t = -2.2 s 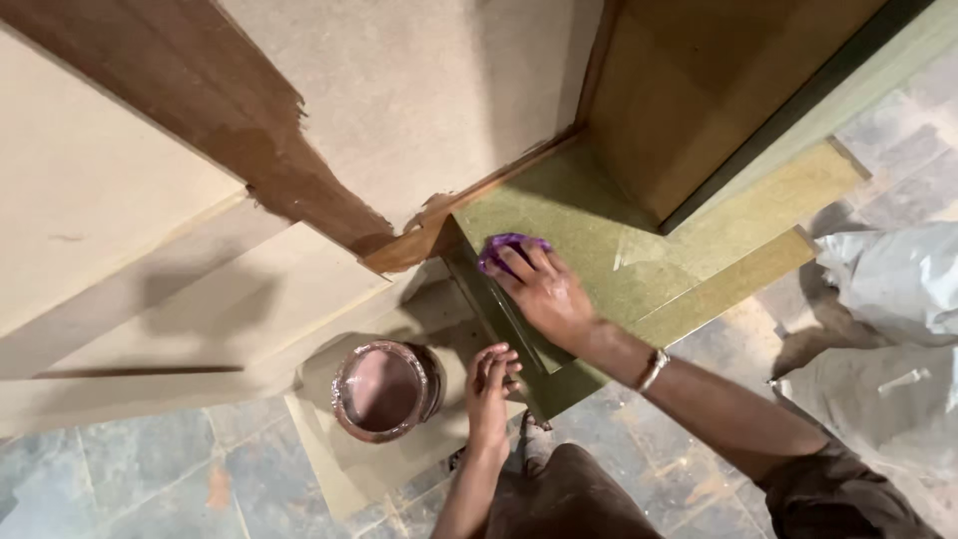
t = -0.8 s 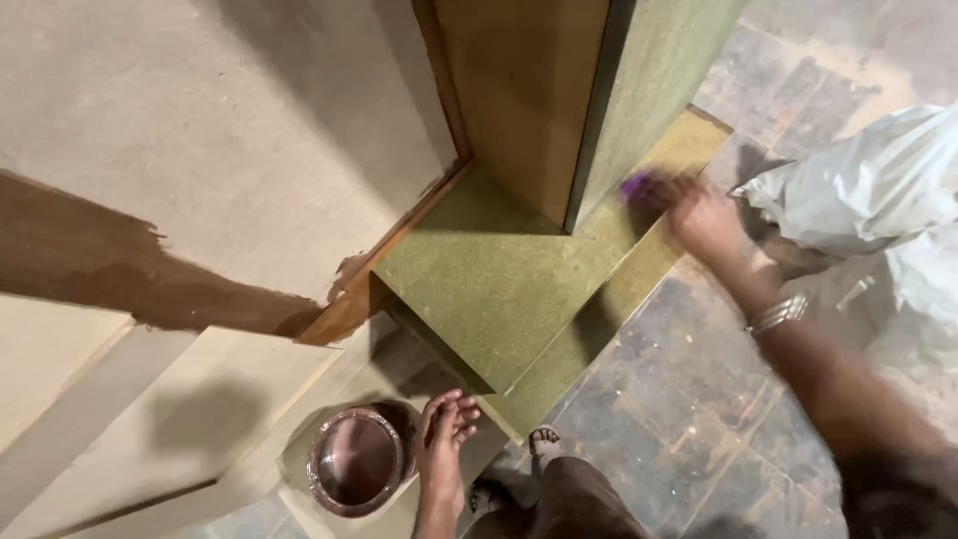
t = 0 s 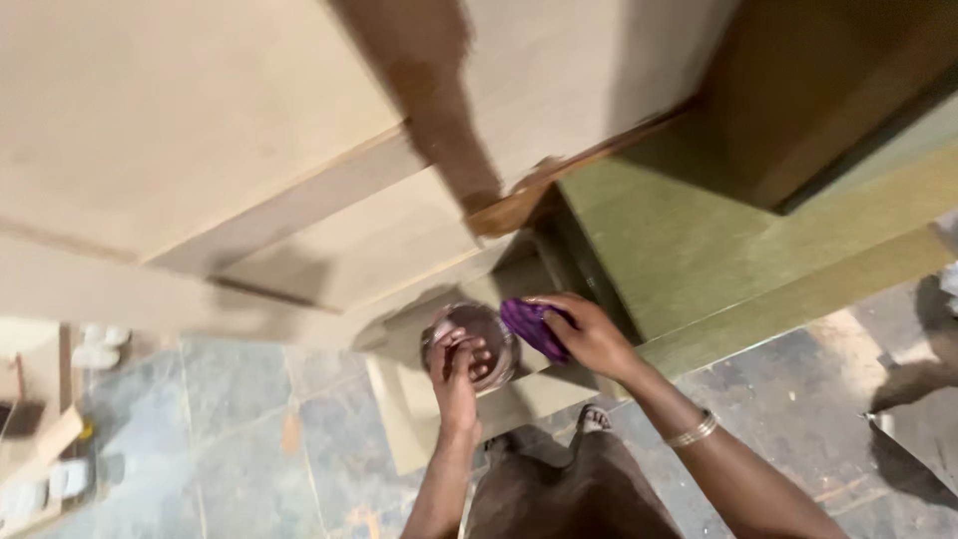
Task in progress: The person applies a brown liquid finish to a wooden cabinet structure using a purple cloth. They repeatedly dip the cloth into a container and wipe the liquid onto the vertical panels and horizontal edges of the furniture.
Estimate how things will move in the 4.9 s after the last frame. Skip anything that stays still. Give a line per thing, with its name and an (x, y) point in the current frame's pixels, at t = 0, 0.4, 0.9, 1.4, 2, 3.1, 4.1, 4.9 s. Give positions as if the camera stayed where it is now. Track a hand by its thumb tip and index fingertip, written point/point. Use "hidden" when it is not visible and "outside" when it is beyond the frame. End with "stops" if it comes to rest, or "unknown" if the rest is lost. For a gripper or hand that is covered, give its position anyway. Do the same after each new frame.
purple cloth: (533, 325) (416, 317) (471, 346) (496, 282) (512, 219) (469, 263) (565, 340) (478, 246)
left hand: (465, 344)/(465, 332) (354, 363)/(360, 355) (361, 353)/(372, 349) (425, 316)/(434, 309) (412, 336)/(421, 334) (412, 313)/(422, 311) (446, 341)/(456, 342) (371, 325)/(382, 322)
right hand: (547, 316)/(534, 296) (408, 340)/(412, 326) (483, 341)/(477, 334) (514, 290)/(509, 262) (503, 239)/(519, 215) (472, 274)/(491, 261) (551, 371)/(550, 329) (472, 255)/(495, 242)

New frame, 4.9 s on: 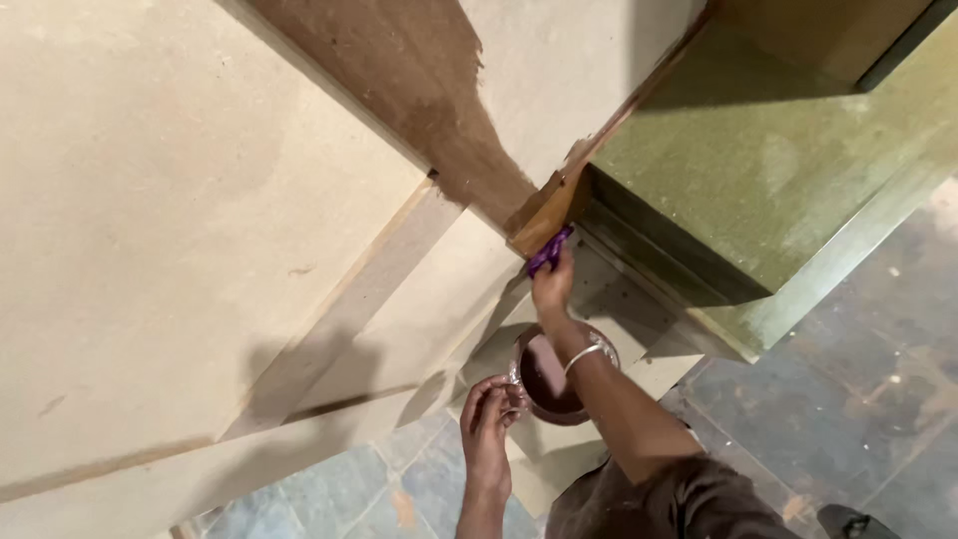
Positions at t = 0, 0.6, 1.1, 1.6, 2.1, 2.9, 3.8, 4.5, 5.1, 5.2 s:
purple cloth: (548, 252) (533, 225) (534, 209) hidden (499, 7) hidden hidden (641, 110) (667, 91) (584, 180)
left hand: (497, 390)/(505, 382) (487, 393)/(494, 383) (494, 389)/(502, 378) (523, 294)/(539, 279) (514, 252)/(532, 235) (549, 240)/(557, 226) (654, 224)/(670, 216) (552, 315)/(560, 302) (525, 371)/(533, 356) (503, 382)/(507, 367)
right hand: (547, 263)/(563, 238) (517, 251)/(531, 212) (515, 239)/(521, 191) unknown

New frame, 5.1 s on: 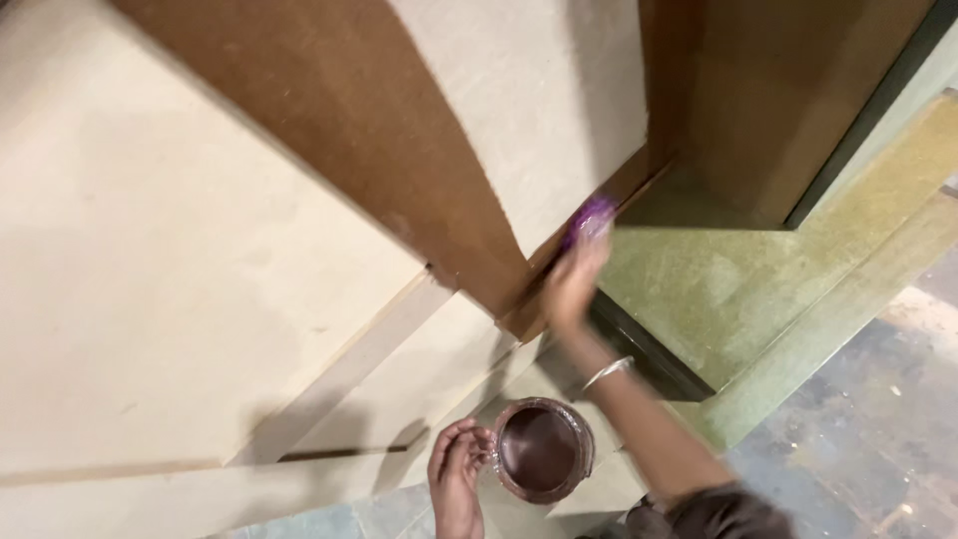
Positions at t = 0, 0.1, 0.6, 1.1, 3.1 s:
purple cloth: (588, 222) (524, 280) (499, 434) (557, 420) hidden
left hand: (463, 436)/(472, 424) (443, 444)/(449, 431) (453, 434)/(461, 425) (444, 458)/(452, 451) (555, 345)/(567, 337)
right hand: (574, 253)/(584, 217) (513, 307)/(519, 273) (513, 432)/(504, 424) (565, 409)/(545, 397) outside

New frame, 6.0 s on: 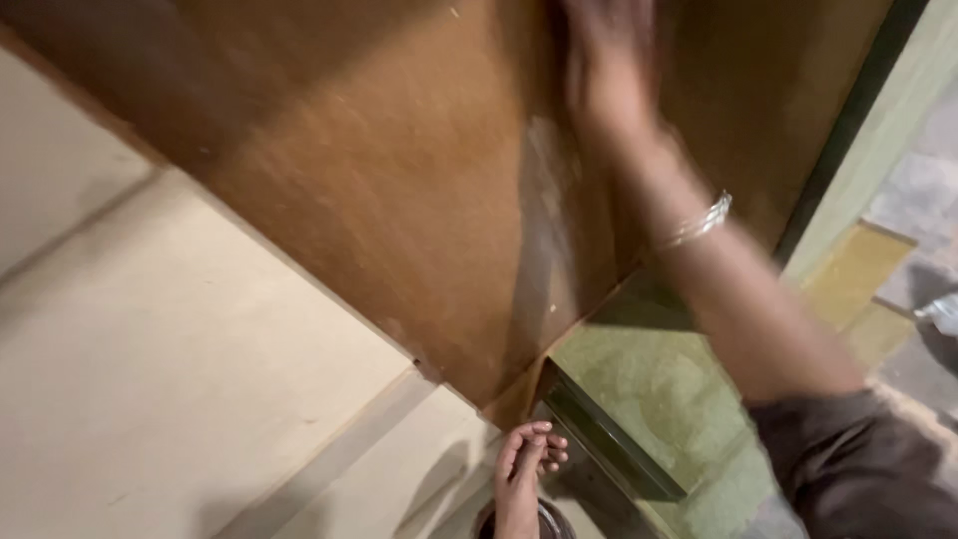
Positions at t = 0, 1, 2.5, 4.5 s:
left hand: (536, 437)/(546, 429) (531, 471)/(541, 465) (508, 458)/(518, 447) (489, 430)/(498, 418)
right hand: (594, 42)/outside (576, 310)/(589, 283) (416, 4)/outside outside

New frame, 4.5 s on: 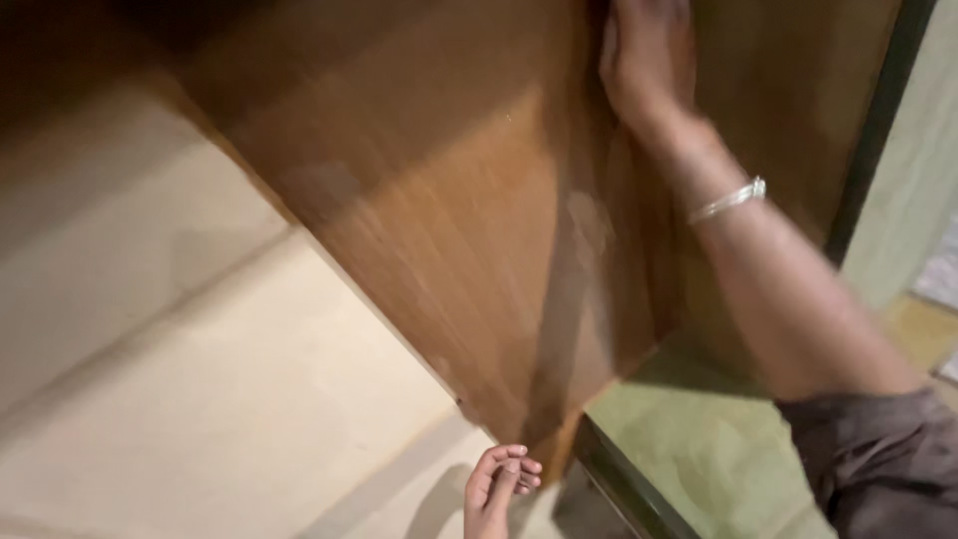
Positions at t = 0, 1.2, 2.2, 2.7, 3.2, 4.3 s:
left hand: (511, 462)/(520, 452) outside outside outside outside outside
right hand: (619, 18)/outside outside outside outside outside outside

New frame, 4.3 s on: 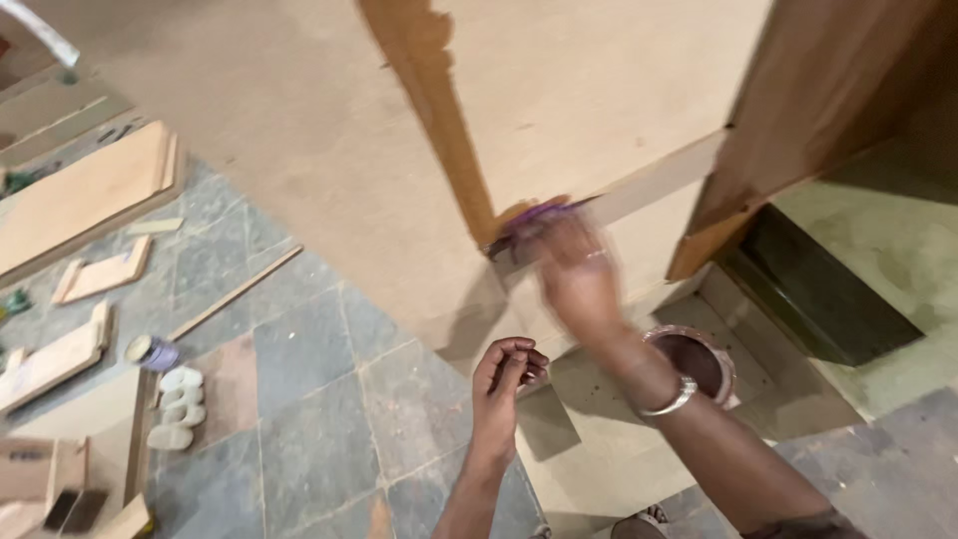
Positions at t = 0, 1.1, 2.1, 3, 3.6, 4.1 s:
purple cloth: (536, 225) (747, 120) (681, 345) (662, 295) outside outside
left hand: (517, 354)/(529, 347) (588, 350)/(599, 345) (615, 387)/(622, 380) (589, 341)/(597, 332) (507, 317)/(520, 308) (527, 311)/(541, 306)
right hand: (549, 253)/(525, 235) (748, 162)/(749, 113) (672, 366)/(678, 369) (690, 280)/(667, 268) outside outside

